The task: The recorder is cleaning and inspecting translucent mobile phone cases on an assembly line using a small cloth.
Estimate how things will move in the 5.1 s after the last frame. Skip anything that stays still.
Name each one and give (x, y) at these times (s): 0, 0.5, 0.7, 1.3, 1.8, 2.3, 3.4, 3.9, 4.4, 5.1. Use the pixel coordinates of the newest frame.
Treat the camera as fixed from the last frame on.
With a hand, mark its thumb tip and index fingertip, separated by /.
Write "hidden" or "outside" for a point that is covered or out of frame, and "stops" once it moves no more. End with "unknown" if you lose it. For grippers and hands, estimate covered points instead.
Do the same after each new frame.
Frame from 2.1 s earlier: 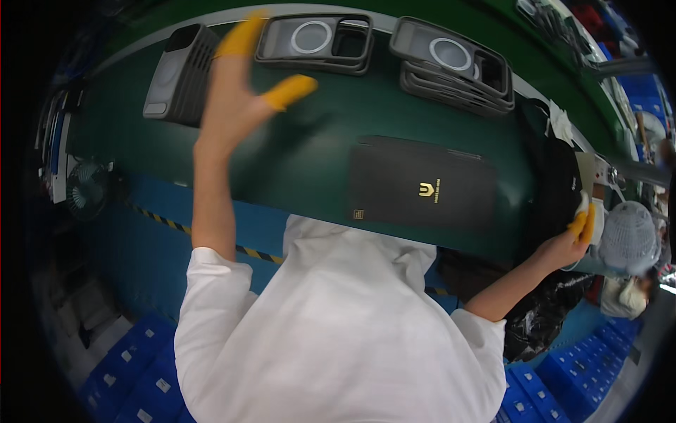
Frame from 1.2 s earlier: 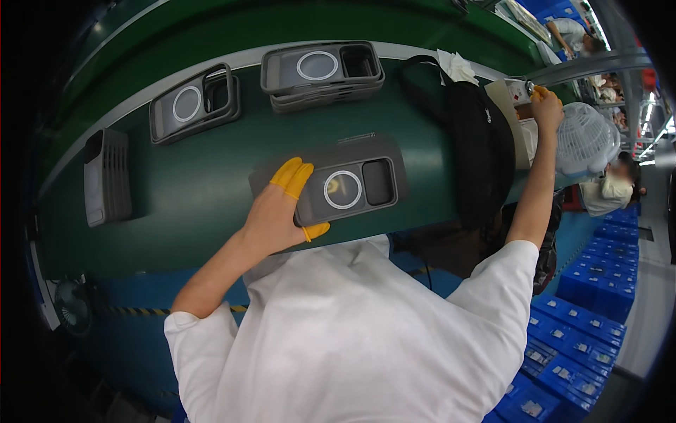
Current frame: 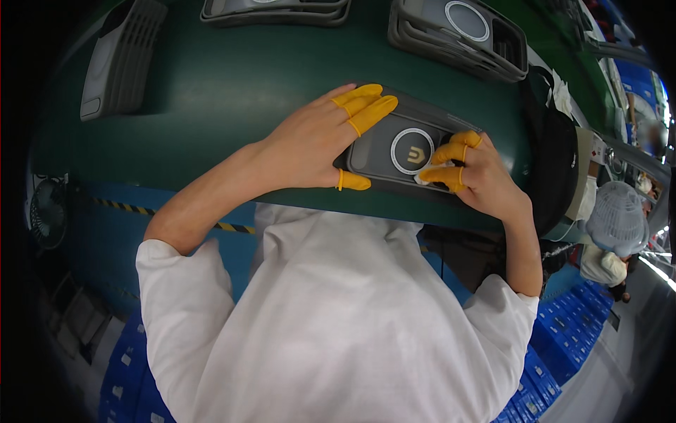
translucent gray phone case: (413, 150) (413, 151) (413, 150) (415, 151) (412, 149) (412, 151) (423, 146) stops
small white cloth: (424, 177) (412, 166) (411, 166) (420, 173) (376, 160) (370, 134) (441, 150) (386, 140) (407, 128) (395, 178)
left hand: (361, 172)/(388, 105) (358, 172)/(387, 107) (357, 172)/(386, 107) (360, 173)/(386, 108) (361, 168)/(385, 103) (362, 171)/(386, 107) (377, 186)/(373, 117) (372, 187)/(378, 116) (372, 187)/(376, 117) (373, 186)/(371, 110)
right hand: (445, 180)/(427, 174) (432, 180)/(423, 171) (436, 184)/(429, 174) (438, 184)/(423, 171) (406, 172)/(390, 165) (398, 162)/(379, 144) (440, 177)/(444, 160) (389, 177)/(396, 162) (407, 170)/(414, 161) (415, 206)/(403, 186)

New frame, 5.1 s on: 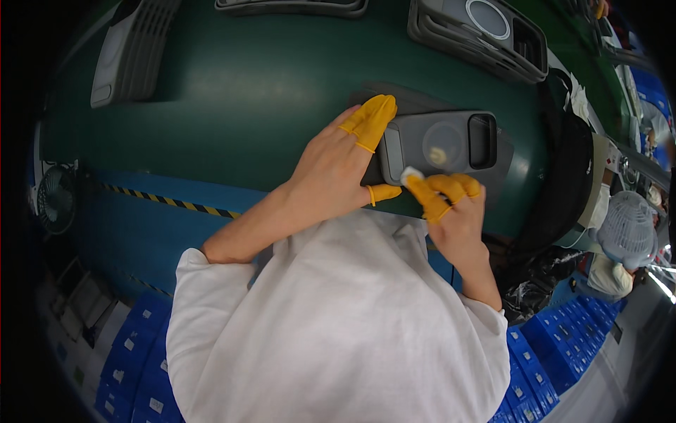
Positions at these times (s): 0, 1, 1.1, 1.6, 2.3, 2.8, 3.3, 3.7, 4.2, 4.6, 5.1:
translucent gray phone case: (440, 145) (440, 143) (441, 142) (441, 147) (440, 148) (440, 146) (440, 150) (440, 146) (438, 147) (426, 125) (112, 48)
small white cloth: (410, 174) (414, 177) (414, 176) (391, 143) (436, 173) (402, 181) (403, 179) (396, 164) (454, 165) (446, 210) (494, 167)
left hand: (387, 182)/(388, 105) (381, 175)/(389, 142) (388, 169)/(394, 132) (387, 184)/(396, 109) (380, 186)/(400, 128) (385, 179)/(394, 108) (383, 184)/(394, 114) (382, 180)/(390, 111) (382, 179)/(388, 105) (368, 175)/(357, 89) (120, 81)/(79, 110)
right hand: (429, 204)/(418, 183) (418, 203)/(417, 182) (419, 203)/(418, 182) (397, 176)/(399, 155) (443, 196)/(443, 180) (419, 213)/(406, 189) (412, 210)/(406, 181) (410, 194)/(401, 166) (449, 194)/(459, 175) (447, 227)/(449, 220) (493, 186)/(498, 171)

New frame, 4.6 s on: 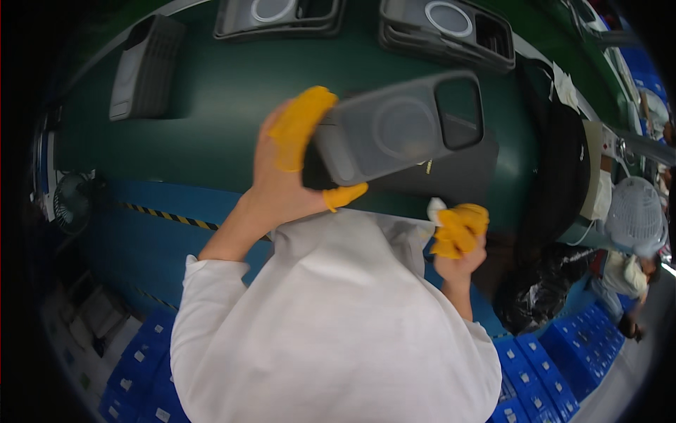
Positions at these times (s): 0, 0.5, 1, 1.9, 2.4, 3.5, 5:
translucent gray phone case: (402, 127) (129, 67) (132, 64) (127, 63) stops
translucent gray phone case: (448, 19) (448, 19) (448, 19) (466, 85) (430, 161) stops
small white cloth: (435, 209) (483, 167) (507, 171) (620, 159) (622, 153) (421, 163) (422, 178)
left hand: (355, 177)/(335, 98) (139, 96)/(100, 118) (138, 101)/(106, 112) (384, 108)/(410, 12) (381, 186)/(397, 118) (376, 186)/(393, 117) (359, 187)/(371, 161)
right hand: (438, 227)/(438, 219) (483, 185)/(487, 170) (505, 185)/(511, 172) (619, 165)/(623, 160) (625, 158)/(627, 151) (440, 185)/(434, 177) (446, 188)/(438, 181)

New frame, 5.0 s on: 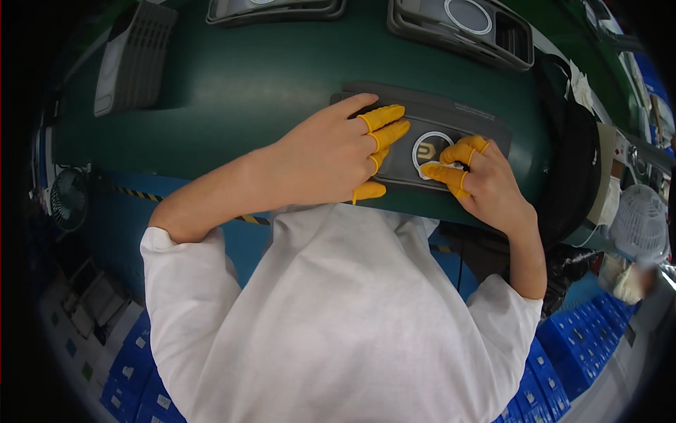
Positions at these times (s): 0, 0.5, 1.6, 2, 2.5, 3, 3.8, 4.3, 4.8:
translucent gray phone case: (434, 154) (433, 156) (436, 158) (435, 155) (435, 157) (440, 172) (435, 151) stops
small white cloth: (427, 169) (424, 170) (420, 143) (390, 171) (402, 123) (520, 164) (415, 162) (395, 133) (440, 175)
left hand: (359, 179)/(371, 151) (391, 224)/(389, 170) (379, 173)/(397, 107) (379, 169)/(398, 94) (379, 169)/(397, 97) (391, 190)/(399, 130) (380, 182)/(381, 108) stops
right hand: (451, 181)/(443, 173) (453, 188)/(437, 177) (445, 169)/(426, 155) (427, 187)/(410, 177) (426, 154)/(418, 137) (517, 175)/(523, 157) (425, 194)/(426, 170) (398, 175)/(402, 166) (440, 200)/(448, 180)

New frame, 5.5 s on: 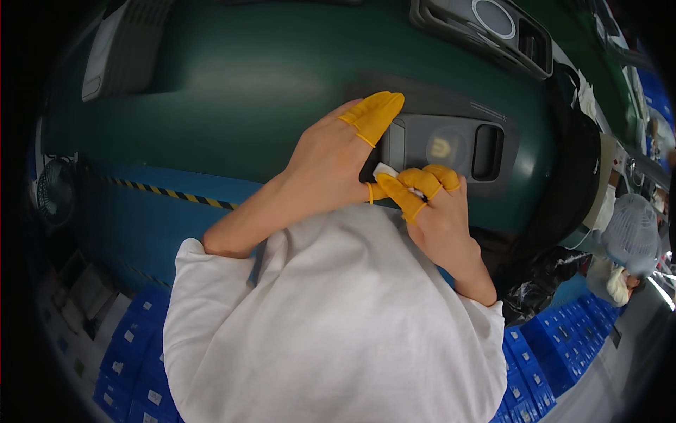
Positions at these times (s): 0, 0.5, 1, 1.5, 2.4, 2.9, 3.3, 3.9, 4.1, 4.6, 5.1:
translucent gray phone case: (445, 148) (446, 146) (448, 149) (449, 147) (443, 151) (442, 149) (445, 143) (445, 143) (445, 141) (451, 139) (455, 137)
small white cloth: (383, 171) (403, 179) (394, 207) (398, 200) (404, 218) (393, 171) (405, 162) (409, 160) (409, 156) (415, 150) (410, 146)
left hand: (385, 177)/(397, 101) (388, 176)/(396, 100) (385, 175)/(415, 114) (385, 173)/(410, 136) (385, 183)/(405, 107) (386, 175)/(403, 104) (392, 180)/(412, 109) (395, 176)/(413, 107) (399, 179)/(412, 108) (395, 185)/(405, 111) (404, 179)/(404, 118)
right hand: (409, 200)/(386, 173) (422, 212)/(405, 186) (406, 222)/(402, 212) (414, 215)/(408, 198) (421, 238)/(409, 220) (404, 201)/(392, 173) (409, 196)/(402, 169) (411, 194)/(405, 167) (415, 193)/(407, 164) (417, 160)/(441, 141) (416, 158)/(428, 143)

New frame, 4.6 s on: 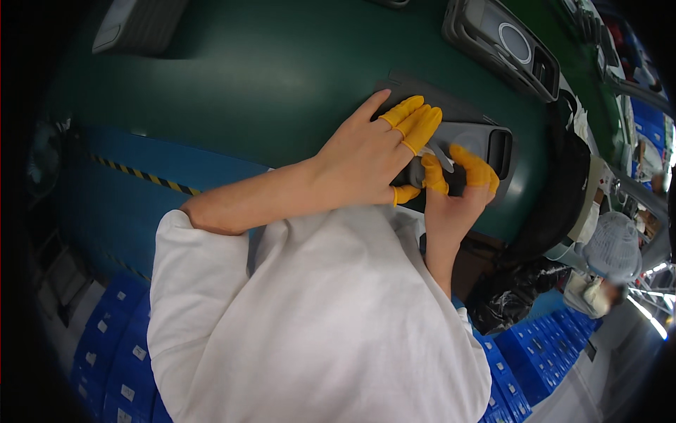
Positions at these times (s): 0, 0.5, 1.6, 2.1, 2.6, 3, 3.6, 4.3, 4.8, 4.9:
translucent gray phone case: (465, 146) (467, 145) (463, 152) outside hidden hidden hidden hidden hidden hidden
small white cloth: (427, 153) (421, 149) (515, 199) (517, 187) (508, 171) (503, 168) (461, 158) (459, 188) (476, 170) (450, 182)
right hand: (428, 163)/(452, 147) (425, 161)/(439, 148) (509, 206)/(519, 207) (515, 198)/(521, 188) (514, 189)/(510, 166) (511, 189)/(504, 163) (456, 182)/(477, 172) (497, 176)/(498, 154) (483, 201)/(485, 186) (469, 214)/(468, 206)

